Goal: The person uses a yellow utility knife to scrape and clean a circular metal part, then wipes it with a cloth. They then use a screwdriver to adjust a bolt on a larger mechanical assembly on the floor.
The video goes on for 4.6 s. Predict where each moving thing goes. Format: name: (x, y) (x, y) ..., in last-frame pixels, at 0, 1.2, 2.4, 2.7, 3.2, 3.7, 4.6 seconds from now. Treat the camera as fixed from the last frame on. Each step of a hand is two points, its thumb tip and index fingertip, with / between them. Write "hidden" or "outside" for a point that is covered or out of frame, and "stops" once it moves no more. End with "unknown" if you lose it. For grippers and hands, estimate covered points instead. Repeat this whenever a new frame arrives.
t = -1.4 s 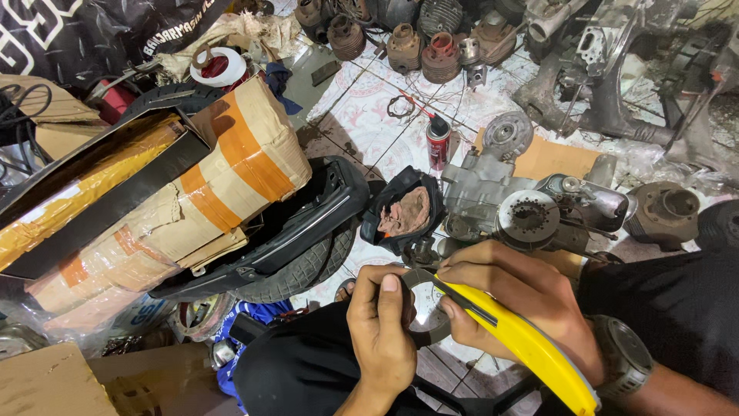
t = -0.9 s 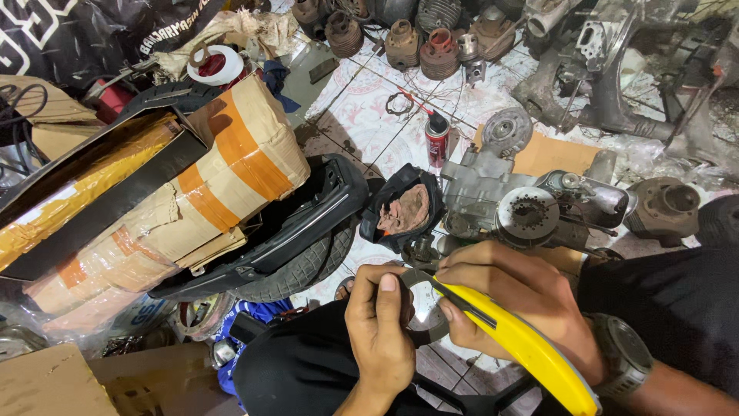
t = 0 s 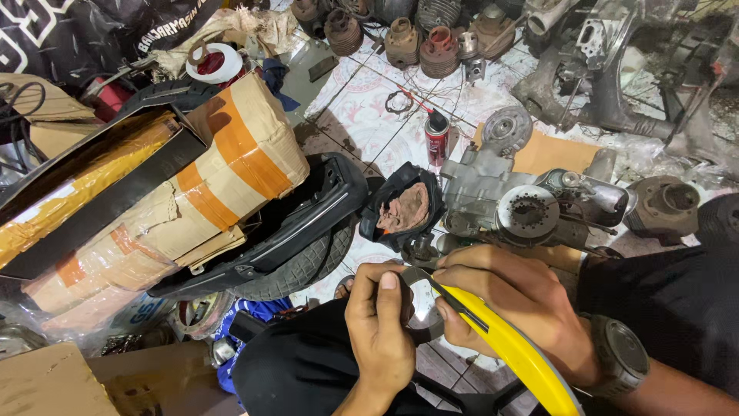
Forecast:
yellow utility knife: (513, 344) (511, 347) (518, 345) (514, 343) (520, 346) (517, 345) (542, 283)
ring-shaped clutch plate: (412, 305) (411, 305) (417, 305) (416, 306) (417, 305) (416, 306) (429, 306)
left hand: (385, 280)/(405, 277) (384, 276)/(405, 276) (387, 275)/(407, 281) (390, 274)/(408, 280) (389, 276)/(408, 280) (390, 275)/(408, 281) (365, 265)/(409, 278)
right hand: (443, 304)/(435, 279) (440, 306)/(435, 282) (447, 304)/(439, 281) (442, 304)/(437, 279) (445, 304)/(440, 284) (446, 302)/(441, 280) (473, 249)/(464, 219)

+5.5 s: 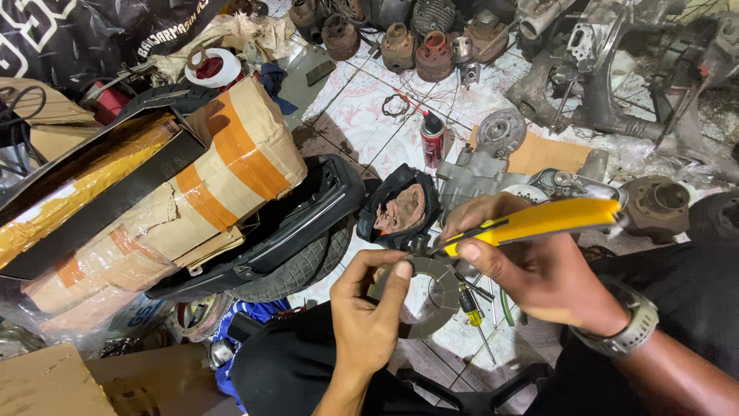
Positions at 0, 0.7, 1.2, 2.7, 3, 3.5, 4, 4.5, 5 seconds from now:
yellow utility knife: (533, 223) (521, 211) (513, 217) (500, 238) (505, 241) (505, 252) stops
right hand: (469, 248)/(459, 233) (475, 246)/(458, 232) (470, 254)/(455, 241) (449, 268)/(445, 249) (451, 264)/(449, 247) (446, 271)/(447, 252) (445, 278)/(445, 255) stops

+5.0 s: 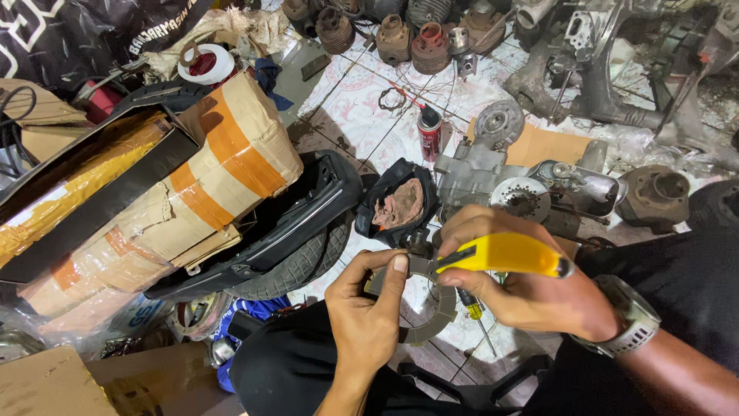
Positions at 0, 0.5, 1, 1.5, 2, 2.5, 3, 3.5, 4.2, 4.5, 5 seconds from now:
yellow utility knife: (500, 253) (498, 253) (495, 249) (539, 225) (511, 252) (538, 221) (541, 224) (566, 236) (482, 313) (482, 321) (466, 320)
ring-shaped clutch plate: (413, 299) (414, 300) (414, 298) (419, 298) (420, 295) (433, 242) (432, 244) (426, 249) (414, 268) (417, 273) (420, 272)
left hand: (402, 259)/(407, 256) (403, 260)/(407, 259) (404, 259)/(408, 256) (398, 259)/(400, 262) (367, 248)/(387, 294) (394, 251)/(411, 241) (361, 246)/(413, 241) (383, 243)/(418, 261) (368, 257)/(404, 254) (377, 265)/(388, 264) (379, 265)/(388, 264)
right hand: (442, 276)/(444, 253) (445, 277)/(442, 256) (439, 275)/(440, 254) (477, 220)/(474, 190) (445, 261)/(443, 233) (477, 207)/(490, 185) (479, 210)/(492, 189) (540, 214)/(529, 151) (434, 291)/(450, 253) (435, 299)/(442, 257) (424, 288)/(427, 265)

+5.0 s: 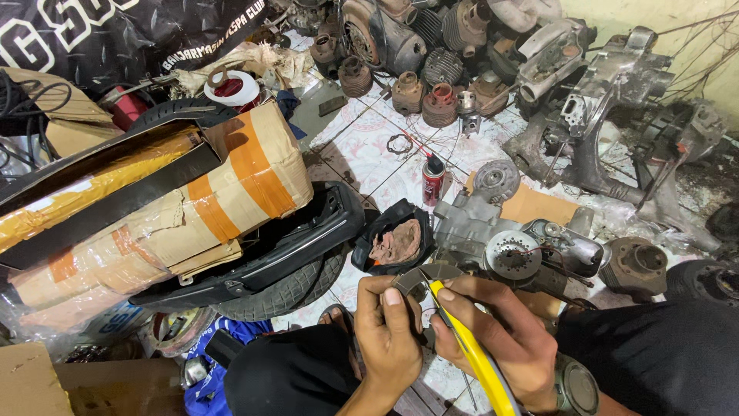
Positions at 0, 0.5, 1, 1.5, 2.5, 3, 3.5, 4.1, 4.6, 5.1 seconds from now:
yellow utility knife: (475, 351) (477, 349) (478, 349) (479, 348) (468, 358) (467, 360) (479, 366) (629, 320) (450, 293) (443, 282)
ring-shaped clutch plate: (430, 305) (430, 303) (429, 304) (429, 304) (429, 310) (428, 310) (428, 307) (403, 313) (361, 291) (371, 302)
left hand: (393, 294)/(400, 295) (393, 293)/(402, 294) (394, 292)/(403, 294) (395, 294)/(401, 291) (390, 300)/(397, 297) (391, 300)/(398, 299) (390, 295)/(398, 294) (368, 294)/(377, 301) (348, 272)/(350, 271) (356, 296)/(356, 294)
right hand: (438, 318)/(443, 297) (439, 313)/(447, 289) (438, 308)/(446, 288) (439, 307)/(447, 286) (441, 323)/(445, 297) (443, 324)/(445, 301) (439, 334)/(442, 306) (594, 258)/(606, 236) (437, 277)/(438, 257) (445, 274)/(447, 277)

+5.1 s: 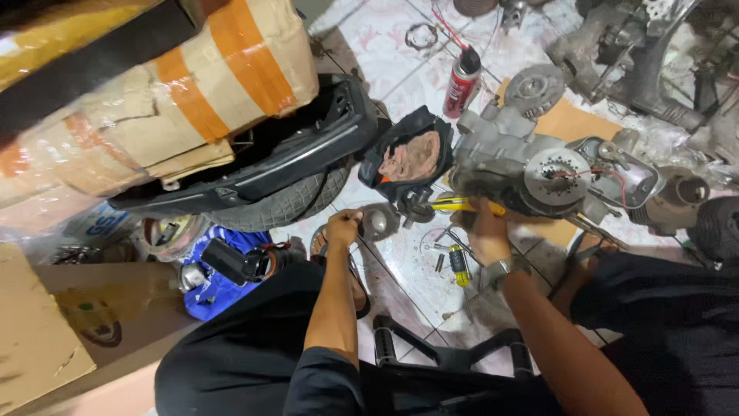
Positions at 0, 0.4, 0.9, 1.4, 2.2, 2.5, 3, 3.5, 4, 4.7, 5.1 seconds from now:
yellow utility knife: (468, 206) (466, 218) (439, 208) (445, 211) (435, 239) (433, 238) (428, 241) (434, 261) stops
ring-shaped clutch plate: (376, 221) (393, 212) (387, 215) (381, 219) (383, 218) (382, 216) (386, 221) stops
left hand: (360, 214)/(360, 212) (380, 206)/(378, 204) (373, 209)/(372, 207) (367, 214)/(365, 213) (368, 211)/(366, 217) (357, 206)/(358, 216) (349, 198)/(359, 204) (377, 184)/(393, 190) (373, 197)/(437, 180) (365, 215)/(422, 187) (396, 206)/(420, 197)
right hand: (469, 197)/(469, 200) (472, 212)/(469, 212) (447, 215)/(449, 209) (443, 217)/(452, 213) (434, 246)/(443, 239) (436, 251)/(445, 242) (430, 254)/(440, 240) (449, 196)/(444, 197) (427, 230)/(417, 193) (435, 268)/(420, 218) (446, 280)/(443, 240)

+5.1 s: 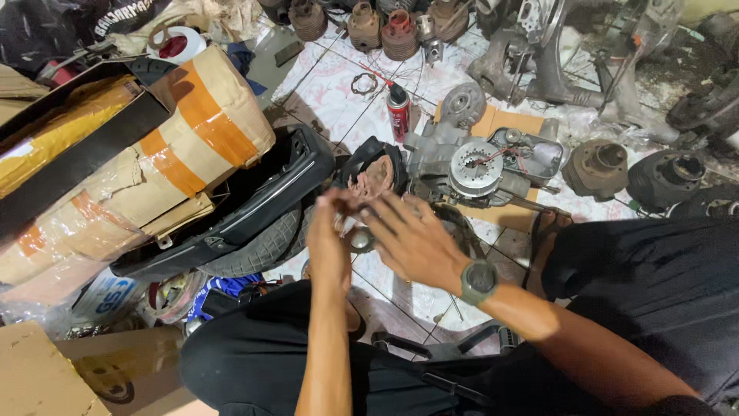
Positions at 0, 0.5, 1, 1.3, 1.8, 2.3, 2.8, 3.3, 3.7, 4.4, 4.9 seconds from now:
round perforated metal flywheel: (476, 166) (476, 166) (476, 166) (476, 166) (476, 166) (476, 166) (476, 166) (472, 170) (475, 168) (531, 141) (399, 216)
left hand: (320, 196)/(343, 189) (400, 212)/(410, 205) (399, 216)/(407, 207) (345, 207)/(382, 215) (347, 214)/(359, 240) (317, 212)/(334, 241) (328, 179)/(354, 167) (321, 166)/(338, 163) (325, 164)/(340, 162) (307, 166)/(326, 164) (247, 183)/(264, 179)
right hand: (372, 246)/(364, 216) (396, 263)/(380, 237) (396, 263)/(381, 239) (393, 273)/(408, 271) (418, 245)/(418, 268) (434, 222)/(440, 263) (442, 181)/(451, 132) (471, 207)/(447, 150) (472, 196)/(452, 156) (516, 184)/(507, 101) (399, 235)/(382, 204)

